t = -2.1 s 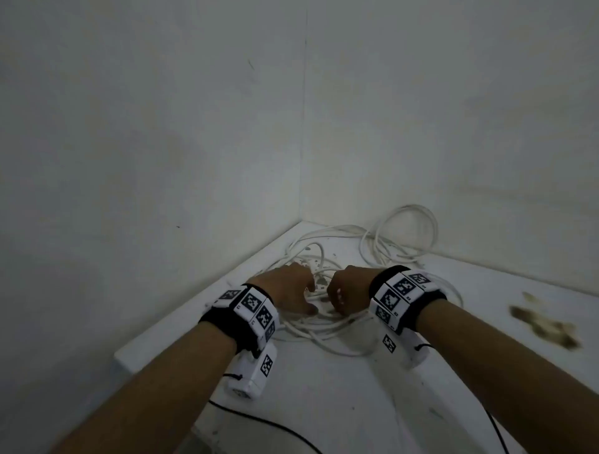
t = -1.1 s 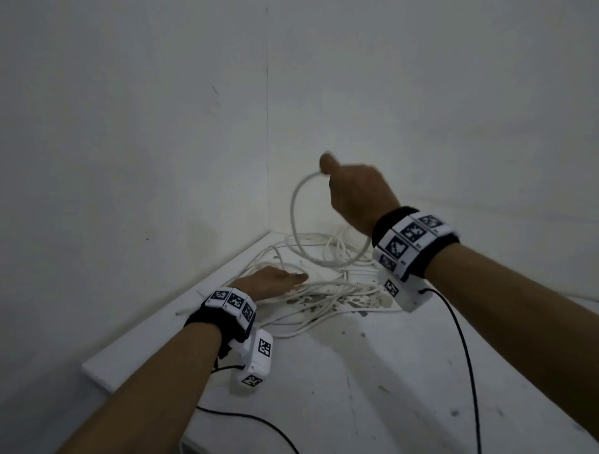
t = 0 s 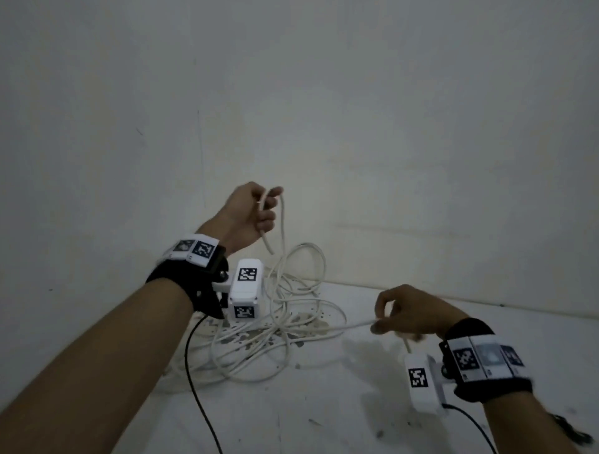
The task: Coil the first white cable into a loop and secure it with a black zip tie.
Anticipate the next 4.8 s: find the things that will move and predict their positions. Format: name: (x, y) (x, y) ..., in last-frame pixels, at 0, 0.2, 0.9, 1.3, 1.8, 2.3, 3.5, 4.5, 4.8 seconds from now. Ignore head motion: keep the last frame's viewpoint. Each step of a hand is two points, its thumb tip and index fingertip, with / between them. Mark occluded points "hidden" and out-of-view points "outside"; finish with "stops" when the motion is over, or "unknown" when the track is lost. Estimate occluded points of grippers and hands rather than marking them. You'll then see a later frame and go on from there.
white cable: (295, 304) (324, 254) (359, 289) (347, 294) (351, 266) (344, 262) (347, 250) (347, 258) (311, 260)
left hand: (262, 196)/(275, 196) (325, 213)/(339, 214) (351, 258)/(353, 259) (350, 262)/(356, 266) (347, 259)/(334, 276) (327, 252)/(316, 272) (300, 254)/(294, 271) (323, 244)/(312, 260) (278, 237)/(266, 253)
right hand: (375, 326)/(386, 321) (361, 295)/(380, 297) (387, 294)/(382, 265) (354, 280)/(351, 262) (396, 239)/(413, 256) (408, 237)/(420, 258) (389, 253)/(382, 262) (362, 259)/(364, 283) (394, 262)/(423, 292)

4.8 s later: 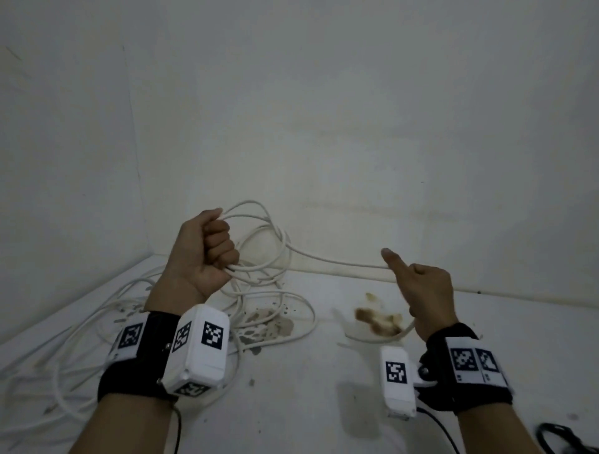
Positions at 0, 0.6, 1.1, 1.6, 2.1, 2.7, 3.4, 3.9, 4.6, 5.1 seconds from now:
white cable: (271, 243) (272, 244) (294, 263) (315, 276) (325, 284) (318, 275) (324, 274) (329, 282) (329, 274) (317, 264)
left hand: (226, 212)/(207, 232) (197, 238)/(188, 248) (238, 227)/(232, 232) (317, 236)/(326, 259) (329, 238)/(313, 263) (302, 229)/(280, 254) (321, 224)/(308, 265) (333, 243)/(306, 272) (314, 229)/(285, 257) (292, 217)/(280, 252)
right hand: (378, 246)/(414, 283) (389, 252)/(373, 245) (334, 214)/(324, 258) (332, 214)/(308, 236) (353, 224)/(339, 243) (361, 259)/(372, 254) (383, 216)/(371, 235) (405, 210)/(404, 212) (375, 235)/(365, 242) (328, 282)/(327, 272)

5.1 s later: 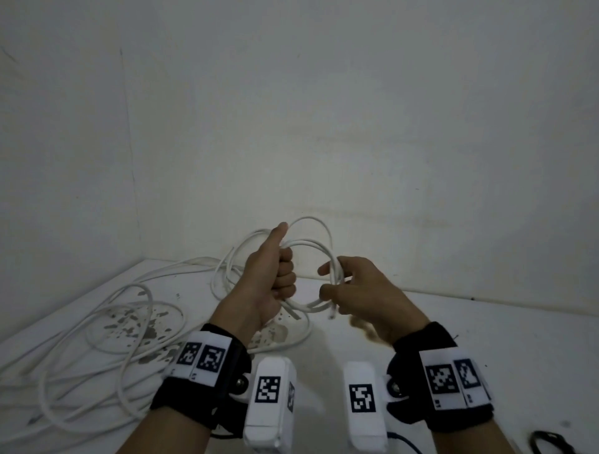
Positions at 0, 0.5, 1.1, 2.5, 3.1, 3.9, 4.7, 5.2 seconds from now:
white cable: (312, 270) (275, 256) (275, 262) (328, 315) (336, 320) (325, 308) (321, 301) (311, 310)
left hand: (287, 223)/(275, 258) (245, 230)/(229, 252) (240, 230)/(237, 246) (305, 250)/(297, 294) (338, 255)/(325, 293) (306, 242)/(310, 276) (309, 250)/(313, 273) (305, 252)/(308, 274)
right hand: (322, 288)/(322, 278) (336, 263)/(338, 267) (291, 293)/(289, 287) (339, 282)/(357, 300) (348, 269)/(338, 298) (329, 255)/(322, 263) (346, 246)/(340, 261) (308, 261)/(306, 266)

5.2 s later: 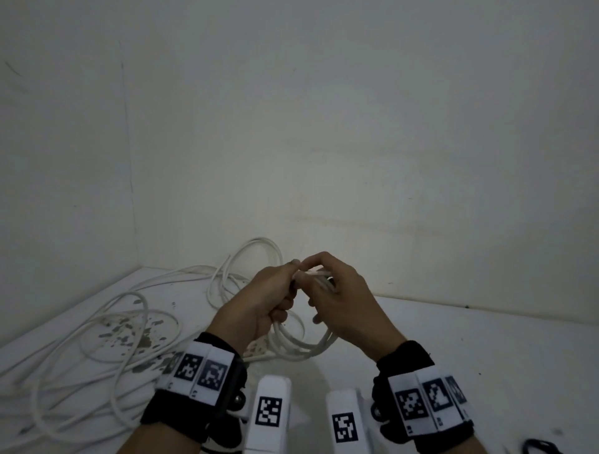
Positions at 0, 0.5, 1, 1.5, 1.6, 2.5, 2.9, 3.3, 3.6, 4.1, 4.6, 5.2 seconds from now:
white cable: (305, 318) (312, 305) (312, 298) (317, 299) (311, 307) (332, 322) (340, 330) (363, 333) (395, 347) (457, 374) (464, 388) (433, 369)
left hand: (300, 260)/(302, 282) (306, 253)/(323, 277) (288, 250)/(309, 257) (285, 266)/(300, 264) (286, 264)/(308, 272) (343, 262)/(330, 291) (347, 265)/(332, 290) (364, 266)/(354, 293) (390, 271)/(386, 312) (449, 308)/(449, 340) (449, 321)/(454, 356) (421, 307)/(425, 338)
right hand: (302, 269)/(300, 275) (325, 260)/(324, 270) (325, 258)/(324, 266) (331, 254)/(331, 263) (321, 263)/(321, 273) (343, 276)/(344, 296) (345, 274)/(364, 307) (367, 279)/(383, 315) (411, 296)/(403, 322) (534, 385)/(540, 406) (522, 441)/(534, 437) (516, 404)/(524, 413)

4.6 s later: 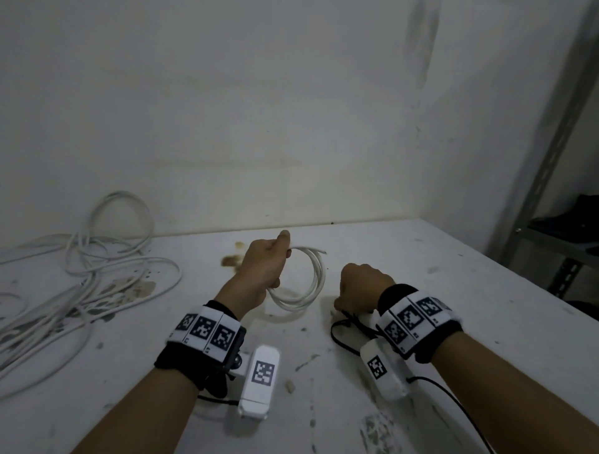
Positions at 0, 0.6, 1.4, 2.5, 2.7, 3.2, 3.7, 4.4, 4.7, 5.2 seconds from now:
white cable: (297, 278) (276, 271) (255, 270) (182, 254) (182, 251) (183, 237) (183, 236) (184, 233) (193, 236) (179, 237)
black zip tie: (358, 325) (343, 303) (259, 235) (176, 211) (187, 212) (188, 217) (187, 215) (186, 226) (191, 208) (152, 202)
left hand: (285, 231)/(289, 257) (263, 225)/(269, 249) (240, 226)/(249, 248) (177, 212)/(186, 215) (183, 211)/(194, 218) (186, 215)/(197, 224) (188, 212)/(195, 214) (188, 218)/(197, 225) (191, 204)/(205, 203) (171, 194)/(180, 208)
right hand: (339, 302)/(349, 298) (333, 279)/(338, 283) (270, 230)/(266, 236) (176, 212)/(181, 214) (195, 202)/(192, 192) (195, 208)/(191, 203) (192, 203)/(187, 195) (194, 219)/(191, 217) (199, 191)/(202, 197) (169, 199)/(167, 212)

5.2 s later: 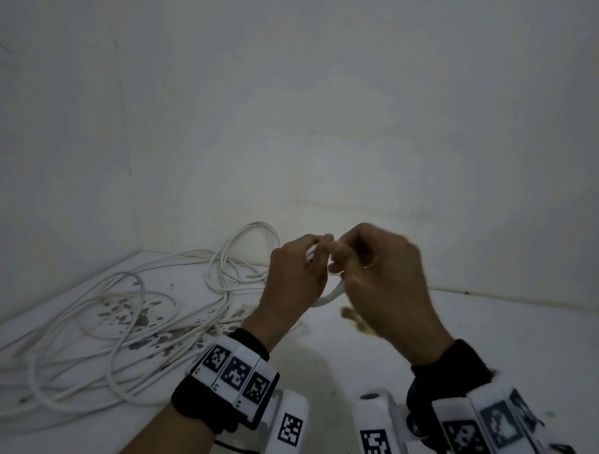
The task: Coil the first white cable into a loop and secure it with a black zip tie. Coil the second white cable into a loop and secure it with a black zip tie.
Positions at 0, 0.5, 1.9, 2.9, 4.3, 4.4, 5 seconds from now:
white cable: (328, 286) (357, 303) (327, 278) (322, 277) (411, 292) (423, 298) (447, 296)
black zip tie: (333, 253) (365, 262) (343, 263) (336, 270) (424, 256) (438, 265) (456, 271)
left hand: (331, 240)/(332, 255) (357, 268)/(356, 281) (311, 284)/(314, 278) (313, 263)/(311, 262) (388, 294)/(392, 298) (404, 302)/(409, 306) (424, 305)/(424, 300)
right hand: (337, 249)/(336, 263) (371, 221)/(369, 240) (351, 239)/(339, 276) (338, 280)/(335, 280) (422, 302)/(425, 302) (438, 300)/(438, 300) (465, 300)/(484, 303)

